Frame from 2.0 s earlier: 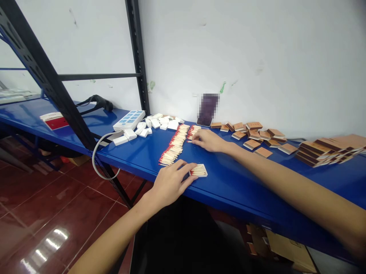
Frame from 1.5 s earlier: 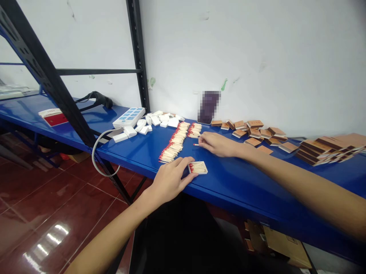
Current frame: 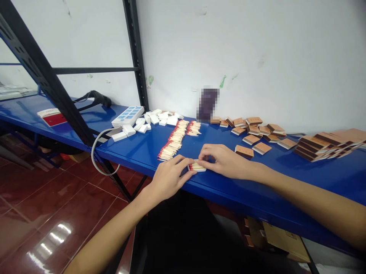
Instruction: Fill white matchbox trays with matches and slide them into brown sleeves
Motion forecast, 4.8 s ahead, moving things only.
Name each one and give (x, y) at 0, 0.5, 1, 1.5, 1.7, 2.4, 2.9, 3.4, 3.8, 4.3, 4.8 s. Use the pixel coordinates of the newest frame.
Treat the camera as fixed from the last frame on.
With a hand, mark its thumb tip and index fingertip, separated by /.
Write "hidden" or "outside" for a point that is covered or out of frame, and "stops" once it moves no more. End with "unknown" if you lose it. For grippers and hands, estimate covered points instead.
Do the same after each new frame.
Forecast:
brown matchbox sleeve: (244, 151) (240, 149) (229, 167) (216, 165) (213, 165) (200, 171) (330, 126) (322, 134) (314, 134) (323, 136) (323, 136)
left hand: (195, 171)/(195, 164) (196, 171)/(195, 159) (196, 171)/(192, 164) (195, 171)/(196, 163) (195, 171)/(195, 163) (199, 185)/(195, 157) (197, 178)/(195, 157) (197, 175)/(194, 160) (196, 175)/(194, 161) (155, 118)/(154, 117) (172, 123)/(173, 117)
right hand: (197, 161)/(201, 165) (229, 151)/(224, 145) (224, 168)/(219, 159) (211, 172)/(207, 162) (208, 171)/(205, 160) (198, 180)/(193, 176) (314, 129)/(317, 125) (310, 136)/(307, 132) (300, 141)/(297, 139) (264, 147)/(255, 144) (242, 151)/(235, 148)

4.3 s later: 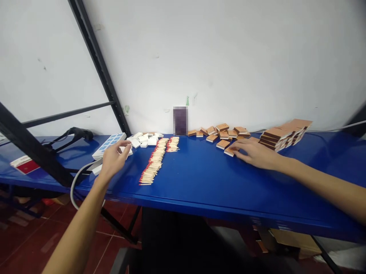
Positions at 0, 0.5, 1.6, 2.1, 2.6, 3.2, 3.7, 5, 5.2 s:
white matchbox tray: hidden (153, 141) hidden (179, 182) (180, 182) (180, 179) (179, 177) (175, 173) (176, 174)
red-tipped match: hidden hidden (173, 152) (173, 155) (174, 157) (185, 165) (193, 176) stops
left hand: (132, 146)/(133, 144) (154, 144)/(154, 139) unknown
right hand: (234, 152)/(228, 150) (215, 160)/(210, 158) (178, 154)/(176, 157) (179, 155)/(177, 157) (175, 157)/(178, 158) (190, 165)/(192, 165) (181, 162)/(181, 164) (188, 159)/(190, 160) (190, 161)/(191, 162)

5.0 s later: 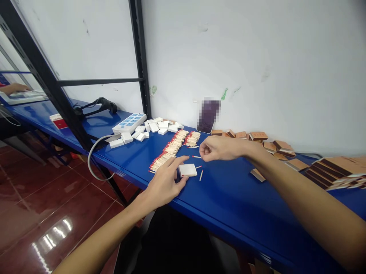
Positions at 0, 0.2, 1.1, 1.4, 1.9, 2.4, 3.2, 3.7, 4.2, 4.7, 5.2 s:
white matchbox tray: (188, 170) (188, 171) (192, 174) (193, 178) (191, 174) (191, 173) (194, 177) (193, 177) (192, 174) (192, 175) (194, 176)
red-tipped match: (201, 175) (201, 175) (201, 175) (201, 175) (201, 175) (207, 183) hidden hidden hidden hidden hidden
red-tipped match: (197, 157) (198, 159) (200, 168) (203, 161) (191, 172) hidden hidden hidden hidden hidden hidden
red-tipped match: hidden hidden hidden hidden hidden hidden hidden (189, 146) (196, 156) hidden hidden
left hand: (185, 176)/(191, 159) (186, 176)/(191, 162) (189, 181)/(194, 174) (191, 183)/(197, 172) (189, 180)/(192, 165) (189, 180)/(196, 176) (192, 184)/(196, 181) (192, 183)/(195, 175) (189, 180)/(190, 165) (189, 180)/(194, 171) (191, 182)/(196, 174)
right hand: (207, 159)/(208, 161) (208, 162)/(209, 164) (203, 172)/(202, 173) (210, 164)/(208, 165) (195, 175)/(193, 178) (210, 181)/(207, 178) (198, 161)/(199, 162) (191, 148)/(191, 150) (196, 159)/(202, 163) (199, 146)/(199, 146) (193, 148)/(193, 149)

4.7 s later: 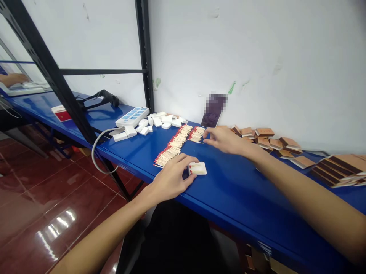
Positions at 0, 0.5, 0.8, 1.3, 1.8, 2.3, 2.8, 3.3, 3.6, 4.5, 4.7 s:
red-tipped match: hidden (194, 144) (192, 142) (195, 146) (199, 154) (196, 166) hidden hidden hidden hidden hidden
left hand: (195, 174)/(200, 165) (196, 176)/(202, 168) (196, 177)/(202, 169) (196, 177)/(202, 168) (196, 176)/(201, 166) (196, 174)/(197, 155) (195, 175)/(202, 159) stops
right hand: (205, 140)/(205, 141) (198, 143)/(197, 144) (195, 141)/(194, 144) (200, 146)/(200, 149) (201, 157)/(202, 156) (200, 162)/(204, 164) (198, 142)/(197, 144) (198, 142)/(197, 144) (198, 143)/(199, 146) stops

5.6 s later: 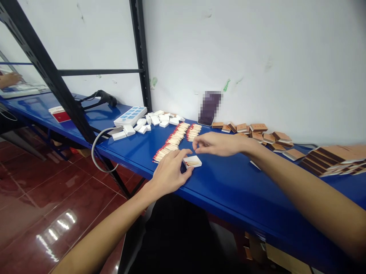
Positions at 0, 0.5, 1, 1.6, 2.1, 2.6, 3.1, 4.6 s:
left hand: (191, 167)/(193, 155) (193, 169)/(198, 165) (190, 166)/(193, 154) (193, 167)/(195, 160) (193, 167)/(196, 161) (193, 168)/(196, 161) (192, 167)/(193, 155) (193, 168)/(196, 161)
right hand: (197, 151)/(196, 153) (196, 141)/(195, 143) (199, 144)/(201, 147) (198, 141)/(198, 141) (196, 140)/(194, 140) (195, 141)/(195, 143) (198, 148)/(201, 151) (196, 139)/(195, 142)

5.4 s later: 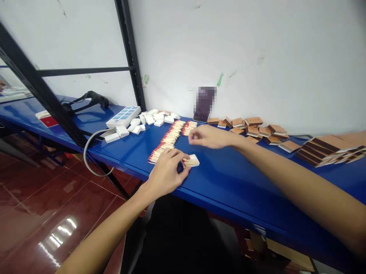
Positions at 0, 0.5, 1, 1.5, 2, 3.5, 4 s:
red-tipped match: hidden hidden (189, 138) (188, 160) (189, 161) hidden hidden
left hand: (188, 166)/(190, 160) (189, 167)/(192, 164) (189, 167)/(192, 161) (187, 166)/(188, 151) (189, 166)/(191, 162) (189, 166)/(191, 155) (190, 166)/(189, 163)
right hand: (191, 144)/(191, 145) (192, 137)/(191, 138) (193, 138)/(193, 140) (194, 158)/(196, 161) (195, 162)/(194, 165) (197, 144)/(198, 147) (192, 142)/(190, 142)

